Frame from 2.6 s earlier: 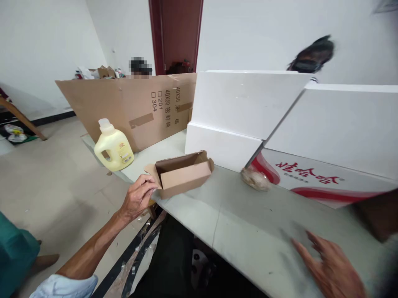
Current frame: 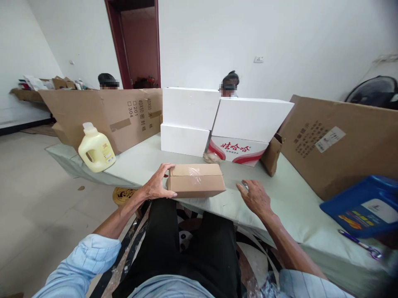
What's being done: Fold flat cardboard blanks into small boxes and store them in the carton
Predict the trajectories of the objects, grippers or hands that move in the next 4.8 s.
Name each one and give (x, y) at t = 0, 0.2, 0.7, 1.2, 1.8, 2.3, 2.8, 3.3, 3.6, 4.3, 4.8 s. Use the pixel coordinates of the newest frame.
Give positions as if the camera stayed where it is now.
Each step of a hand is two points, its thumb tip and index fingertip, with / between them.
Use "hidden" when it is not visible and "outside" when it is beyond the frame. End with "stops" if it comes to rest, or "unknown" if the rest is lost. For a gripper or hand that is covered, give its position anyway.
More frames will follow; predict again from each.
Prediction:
small brown cardboard box: (197, 180) (196, 179) (196, 180) (195, 183) (197, 184) (199, 184) (192, 185) (192, 182) (188, 181) stops
white utility knife: (245, 186) (250, 192) (236, 179) (206, 183) (205, 183) (208, 182) (245, 189) (251, 196) (259, 206) stops
left hand: (174, 194)/(176, 166) (176, 193)/(172, 168) (177, 196)/(170, 176) (178, 201)/(173, 180) (179, 202)/(174, 180) (178, 202)/(174, 181) (171, 202)/(172, 181) (172, 201)/(175, 174) (168, 190)/(172, 166) (186, 173)/(187, 172) (187, 168)/(190, 171)
right hand: (236, 185)/(237, 184) (248, 194)/(250, 196) (236, 181)/(235, 182) (215, 185)/(213, 186) (212, 185)/(215, 189) (218, 180)/(222, 185) (247, 188)/(244, 189) (222, 185)/(219, 179) (198, 186)/(198, 170) (194, 181)/(194, 169) (192, 182)/(194, 170)

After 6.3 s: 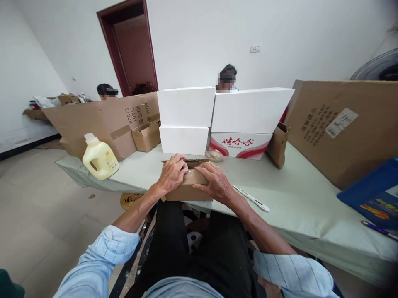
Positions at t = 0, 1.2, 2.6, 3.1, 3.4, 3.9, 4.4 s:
left hand: (185, 168)/(186, 172) (181, 169)/(184, 174) (183, 167)/(185, 173) (185, 187)/(190, 175) (181, 188)/(182, 177) (180, 177)/(178, 169) (182, 172)/(182, 175)
right hand: (192, 183)/(193, 170) (192, 184)/(193, 171) (192, 184)/(191, 170) (191, 185)/(192, 172) (191, 186)/(191, 173) (187, 191)/(186, 175) (197, 173)/(196, 184)

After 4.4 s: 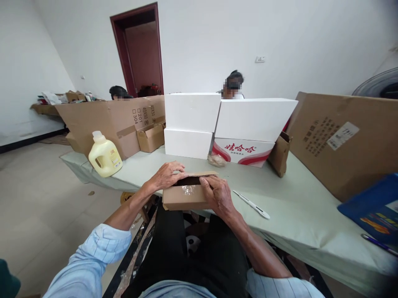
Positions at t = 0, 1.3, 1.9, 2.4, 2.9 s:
small brown cardboard box: (188, 191) (192, 205) (189, 191) (201, 184) (202, 181)
left hand: (186, 173)/(186, 177) (169, 202)/(176, 204) (164, 201)/(180, 185) (174, 189)/(174, 171) (179, 171)/(166, 162)
right hand: (201, 176)/(199, 186) (208, 196)/(206, 202) (208, 201)/(201, 190) (218, 178)/(222, 164) (223, 175)/(233, 162)

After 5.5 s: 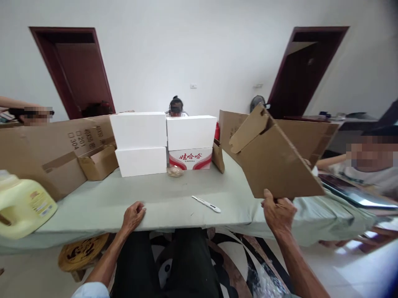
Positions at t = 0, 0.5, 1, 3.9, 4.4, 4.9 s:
small brown cardboard box: (274, 157) (246, 156) (225, 153) hidden hidden (220, 152)
small brown cardboard box: (99, 162) (99, 162) (99, 162) (100, 163) (124, 183) (156, 189)
left hand: (143, 209)/(142, 210) (144, 208)/(143, 211) (146, 209)/(144, 214) (89, 165)/(87, 164) (101, 192)/(100, 196) (132, 196)/(132, 201)
right hand: (264, 190)/(263, 202) (246, 176)/(244, 181) (228, 163)/(227, 164) unknown

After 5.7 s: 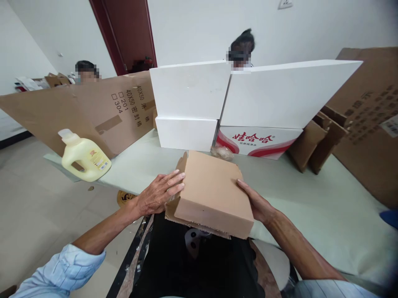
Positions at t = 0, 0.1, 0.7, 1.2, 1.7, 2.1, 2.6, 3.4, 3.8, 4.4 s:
small brown cardboard box: (211, 195) (212, 197) (206, 202) (191, 202) (186, 204) (188, 206) (187, 208) (191, 205) (192, 203) (160, 180)
strip of clear tape: hidden hidden (193, 186) (193, 186) (193, 186) (196, 185) (196, 181) (204, 177) (214, 174) (233, 162)
left hand: (164, 195)/(184, 184) (167, 199)/(184, 182) (173, 224)/(170, 175) (172, 215)/(168, 173) (174, 217)/(172, 181) (175, 220)/(173, 180) (177, 225)/(173, 181) (176, 221)/(177, 184) (172, 220)/(179, 185) (148, 187)/(148, 164)
right hand: (233, 179)/(224, 187) (235, 179)/(224, 188) (242, 185)/(222, 193) (218, 203)/(216, 188) (198, 200)/(195, 189) (201, 191)/(197, 185) (198, 181)/(197, 186) (199, 171)/(204, 173) (212, 168)/(216, 169) (243, 159)/(240, 163)

